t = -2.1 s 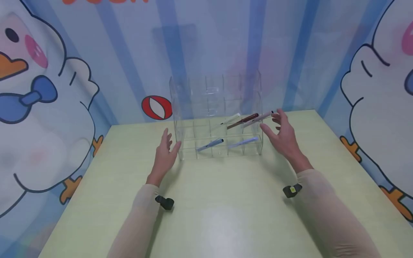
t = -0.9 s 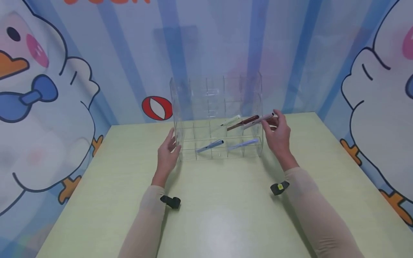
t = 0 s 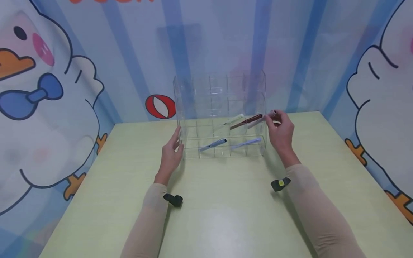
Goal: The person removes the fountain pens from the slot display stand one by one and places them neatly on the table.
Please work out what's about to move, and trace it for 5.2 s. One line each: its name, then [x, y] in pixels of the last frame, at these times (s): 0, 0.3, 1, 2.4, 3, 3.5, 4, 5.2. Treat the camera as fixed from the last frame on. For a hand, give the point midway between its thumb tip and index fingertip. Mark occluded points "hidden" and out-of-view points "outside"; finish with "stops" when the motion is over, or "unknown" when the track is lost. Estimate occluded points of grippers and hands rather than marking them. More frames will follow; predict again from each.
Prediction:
pale pink fountain pen: [261, 120] [262, 119] [267, 118] [276, 106] [265, 112] [257, 117] [248, 125] [241, 135]
right hand: [263, 115] [264, 115] [268, 115] [277, 104] [268, 108] [261, 111] [254, 115] [243, 121]

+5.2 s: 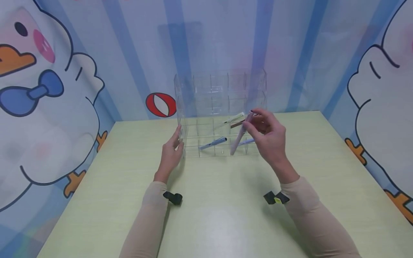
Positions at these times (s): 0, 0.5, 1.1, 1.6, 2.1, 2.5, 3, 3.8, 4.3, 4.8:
pale pink fountain pen: [241, 133] [239, 138] [233, 146] [227, 153] [224, 161] [220, 169] [221, 175] [222, 182] [225, 187] [224, 190]
right hand: [244, 119] [239, 123] [232, 129] [224, 135] [219, 141] [215, 148] [216, 153] [216, 162] [218, 169] [217, 172]

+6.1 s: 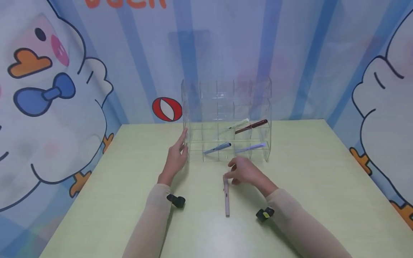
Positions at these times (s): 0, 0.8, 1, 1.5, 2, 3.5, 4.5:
right hand: [224, 168] [238, 142] [247, 134] [258, 124] [260, 121] [254, 121] [261, 117]

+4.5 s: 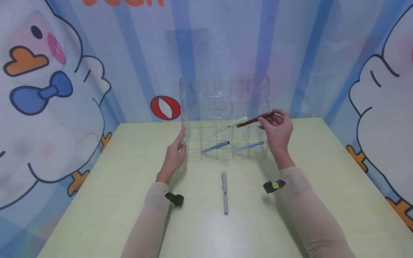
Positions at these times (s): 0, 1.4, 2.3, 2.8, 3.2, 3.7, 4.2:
dark red fountain pen: [256, 120] [260, 123] [246, 153] [239, 164] [237, 171] [236, 178] [234, 184]
right hand: [260, 115] [264, 110] [243, 134] [234, 146] [232, 153] [231, 160] [229, 167]

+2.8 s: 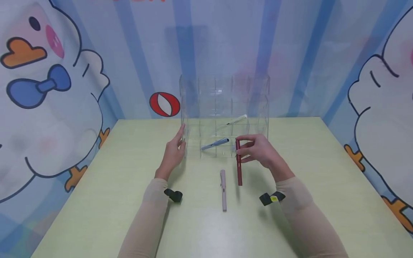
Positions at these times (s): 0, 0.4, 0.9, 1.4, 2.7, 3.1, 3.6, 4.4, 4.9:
dark red fountain pen: [239, 162] [236, 169] [235, 175] [233, 182] [231, 189] stops
right hand: [234, 144] [231, 151] [230, 158] [228, 165] [227, 172] [227, 173] [227, 172] [224, 154] [234, 135]

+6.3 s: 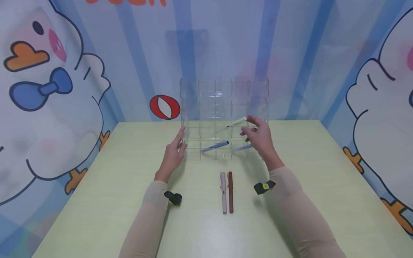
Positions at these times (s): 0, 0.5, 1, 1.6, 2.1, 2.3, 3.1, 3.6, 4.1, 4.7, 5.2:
cream white fountain pen: [232, 125] [232, 125] [231, 125] [231, 125] [232, 125] [233, 124] [240, 117] [249, 118] [255, 123] [259, 128] [257, 138]
right hand: [242, 121] [239, 119] [238, 119] [235, 122] [234, 121] [235, 120] [245, 116] [252, 115] [262, 112] [261, 114] [256, 123]

